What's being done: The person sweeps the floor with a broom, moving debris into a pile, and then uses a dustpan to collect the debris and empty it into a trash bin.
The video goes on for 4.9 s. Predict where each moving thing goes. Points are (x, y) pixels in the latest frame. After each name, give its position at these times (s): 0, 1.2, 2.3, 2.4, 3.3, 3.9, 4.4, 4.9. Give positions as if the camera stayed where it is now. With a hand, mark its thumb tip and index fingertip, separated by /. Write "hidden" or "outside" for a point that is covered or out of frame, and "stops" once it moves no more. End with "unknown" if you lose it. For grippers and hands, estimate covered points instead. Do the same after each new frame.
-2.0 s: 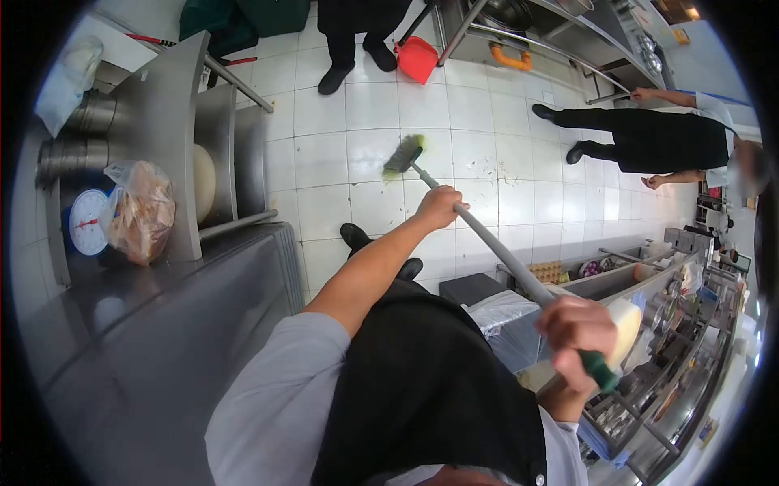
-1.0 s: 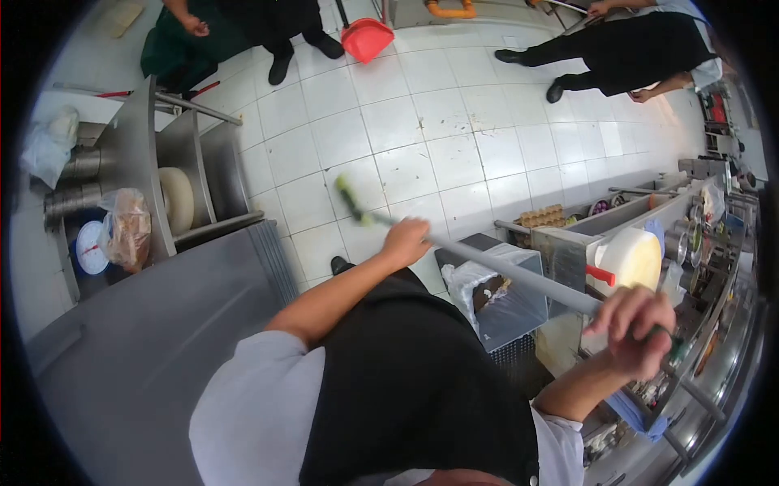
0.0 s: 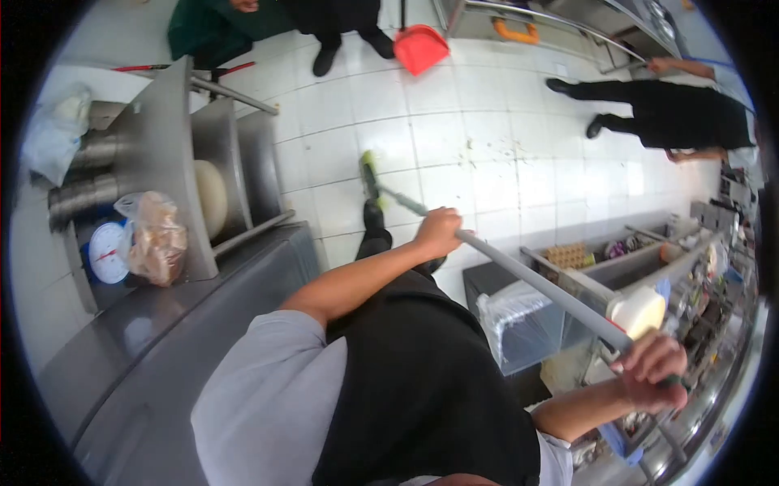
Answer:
green broom with gray handle: (472, 241) (510, 114) (577, 61) (586, 71) (646, 164) (628, 183) (621, 167) (661, 212)
small pile of food scraps: (489, 149) (489, 149) (489, 149) (489, 149) (489, 149) (618, 127) (496, 162) (496, 162)
left hand: (468, 231)/(451, 232) (478, 132)/(468, 131) (554, 88)/(549, 85) (562, 104)/(555, 101) (611, 169)/(608, 160) (582, 196)/(579, 187) (586, 184)/(586, 178) (643, 221)/(643, 213)
right hand: (677, 398)/(642, 372) (647, 131)/(634, 156) (643, 53)/(644, 66) (670, 66)/(670, 84) (707, 220)/(703, 230) (717, 242)/(703, 253) (684, 181)/(677, 190) (683, 216)/(679, 219)

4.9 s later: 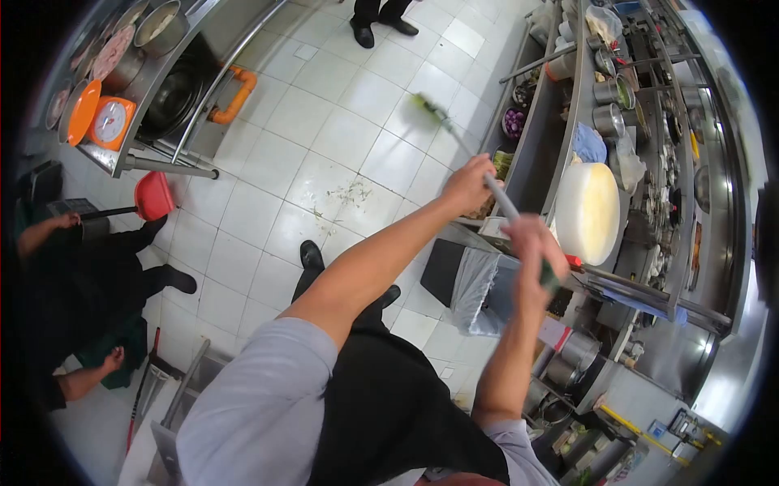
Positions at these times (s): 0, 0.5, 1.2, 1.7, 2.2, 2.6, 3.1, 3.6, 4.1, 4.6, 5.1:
green broom with gray handle: (497, 192) (463, 281) (468, 326) (345, 328) (359, 346) (378, 293) (395, 338) (406, 274) (321, 336) (261, 319) (271, 293)
small pile of food scraps: (346, 196) (346, 196) (346, 196) (273, 283) (327, 214) (327, 214) (327, 214) (342, 288) (326, 204) stops
left hand: (492, 187)/(484, 177) (441, 256)/(440, 251) (456, 299)/(451, 296) (371, 281)/(363, 283) (377, 314)/(372, 310) (384, 248)/(378, 254) (378, 312)/(372, 322) (386, 226)/(384, 233) (314, 285)/(308, 293) (299, 255)/(295, 256) (305, 239)/(298, 244)
right hand: (519, 238)/(515, 244) (527, 386)/(524, 393) (537, 462)/(536, 438) outside outside/(391, 473) (600, 444)/(552, 386) (556, 296)/(541, 297) (585, 393)/(583, 346) (510, 406)/(513, 377) outside (259, 448)/(302, 440)

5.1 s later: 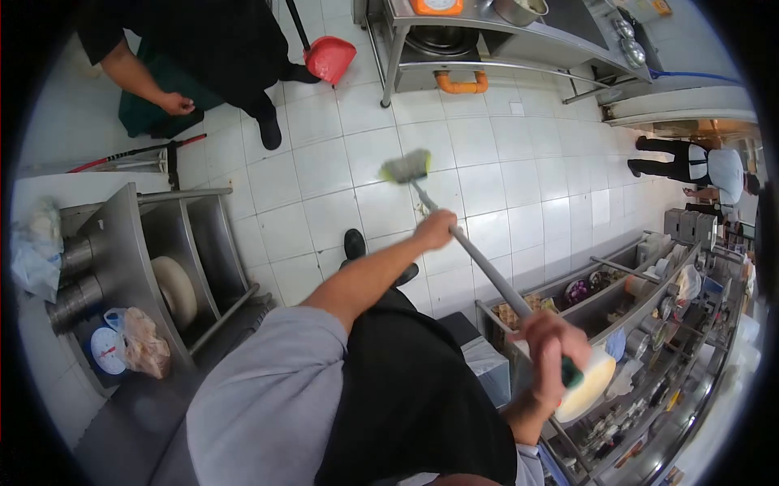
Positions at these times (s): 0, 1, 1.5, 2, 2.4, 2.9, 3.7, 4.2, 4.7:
green broom with gray handle: (465, 242) (426, 141) (485, 109) (489, 50) (449, 28) (459, 51) (488, 248) (504, 220) (472, 267)
red dustpan with black handle: (330, 60) (330, 60) (330, 60) (330, 60) (330, 60) (348, 102) (351, 179) (372, 214) (368, 215)
left hand: (458, 228)/(450, 226) (418, 182)/(420, 169) (343, 199)/(346, 175) (291, 137)/(292, 143) (298, 25)/(282, 22) (320, 33)/(314, 36) (329, 161)/(325, 166) (365, 213)/(356, 212) (364, 220)/(355, 215)
right hand: (551, 337)/(540, 354) (542, 93)/(547, 159) (595, 147)/(579, 179) (632, 82)/(606, 111) (505, 24)/(495, 42) (481, 49)/(473, 63) (485, 261)/(490, 270) (514, 229)/(500, 240) (479, 305)/(476, 314)

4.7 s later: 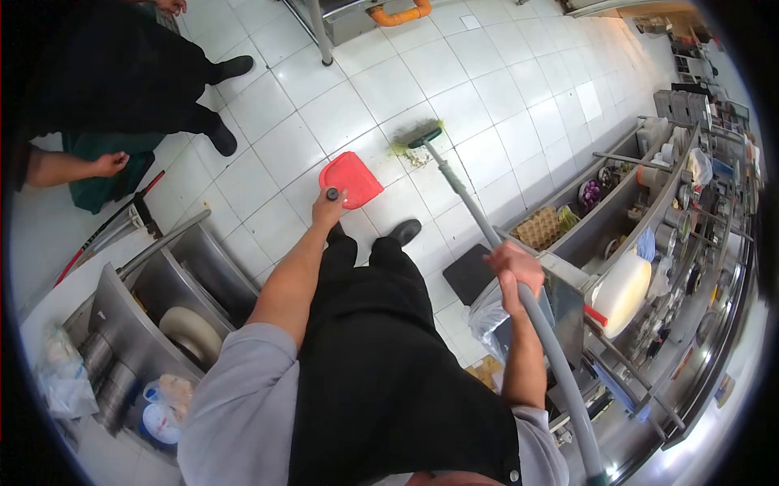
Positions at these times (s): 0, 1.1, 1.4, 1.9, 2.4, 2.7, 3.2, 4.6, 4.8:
green broom with gray handle: (482, 222) (463, 212) (435, 228) (413, 228) (445, 219) (444, 261) (446, 248) (327, 233) (298, 313)
red dustpan with black handle: (351, 180) (363, 172) (369, 167) (367, 169) (362, 186) (362, 190) (351, 204) (289, 237) (291, 237)
small pile of food scraps: (413, 156) (413, 156) (380, 164) (369, 177) (363, 184) (365, 188) (353, 202) (284, 239) (287, 241)
left hand: (345, 192)/(333, 190) (368, 194)/(365, 189) (373, 194)/(372, 189) (370, 201)/(369, 193) (371, 216)/(362, 211) (372, 221)/(363, 215) (355, 243)/(346, 234) (288, 276)/(279, 270) (288, 274)/(279, 268)
right hand: (504, 272)/(501, 276) (486, 221)/(472, 234) (460, 253)/(454, 261) (425, 256)/(428, 263) (453, 235)/(456, 248) (465, 292)/(471, 296) (465, 261)/(459, 271) (339, 238)/(342, 247) (307, 332)/(321, 331)

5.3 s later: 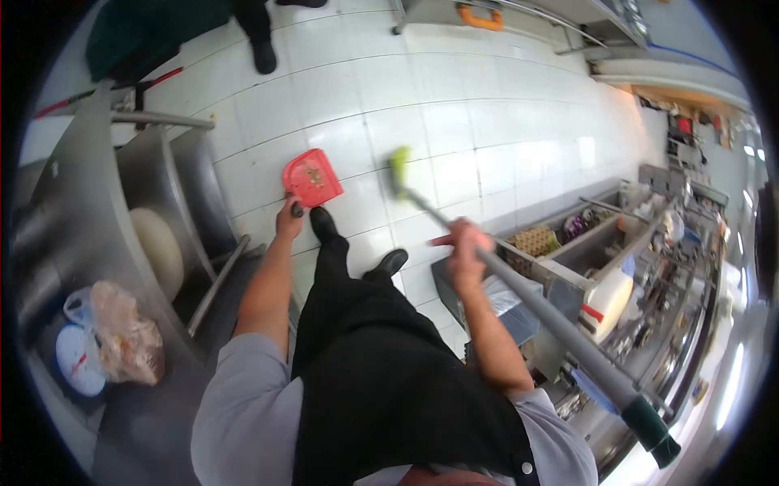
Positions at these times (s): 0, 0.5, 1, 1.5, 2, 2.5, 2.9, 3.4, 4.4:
green broom with gray handle: (450, 227) (509, 316) (488, 384) (479, 390) (479, 390) (481, 387) (486, 386) (512, 379) (531, 283)
red dustpan with black handle: (312, 179) (342, 197) (551, 318) (569, 392) (553, 388) (539, 404) (545, 397) (540, 357) (309, 256)
small pile of food scraps: (314, 176) (343, 192) (555, 317) (568, 395) hidden hidden hidden hidden hidden
left hand: (305, 207)/(298, 199) (308, 225)/(303, 220) (490, 355)/(492, 350) (529, 406)/(532, 407) (510, 401)/(514, 404) (511, 412)/(514, 414) (512, 409)/(516, 410) (473, 381)/(471, 379) (260, 268)/(262, 274)
right hand: (467, 226)/(457, 244) (523, 328)/(503, 333) (492, 390)/(482, 386) (480, 395)/(473, 391) (478, 394)/(474, 390) (482, 392)/(476, 388) (490, 389)/(481, 383) (528, 384)/(516, 383) (562, 259)/(543, 277)

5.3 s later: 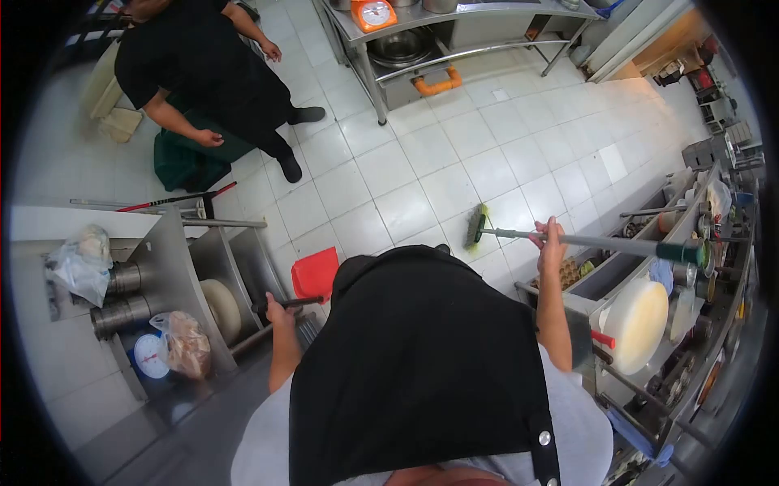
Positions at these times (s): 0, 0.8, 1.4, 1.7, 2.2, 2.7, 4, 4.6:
green broom with gray handle: (531, 236) (520, 145) (475, 77) (474, 102) (494, 135) (491, 105) (526, 167) (490, 160)
red dustpan with black handle: (315, 273) (331, 197) (341, 157) (353, 150) (341, 233) (355, 254) (353, 254) (354, 279)
left hand: (266, 291)/(275, 300) (296, 215)/(302, 224) (308, 175)/(309, 183) (306, 183)/(309, 190) (309, 256)/(315, 260) (318, 279)/(322, 284) (320, 290)/(327, 294) (312, 306)/(316, 312)
right hand: (556, 219)/(543, 228) (545, 107)/(540, 127) (487, 49)/(483, 66) (476, 80)/(478, 97) (494, 112)/(497, 126) (488, 85)/(484, 91) (493, 144)/(481, 128) (489, 158)/(487, 165)

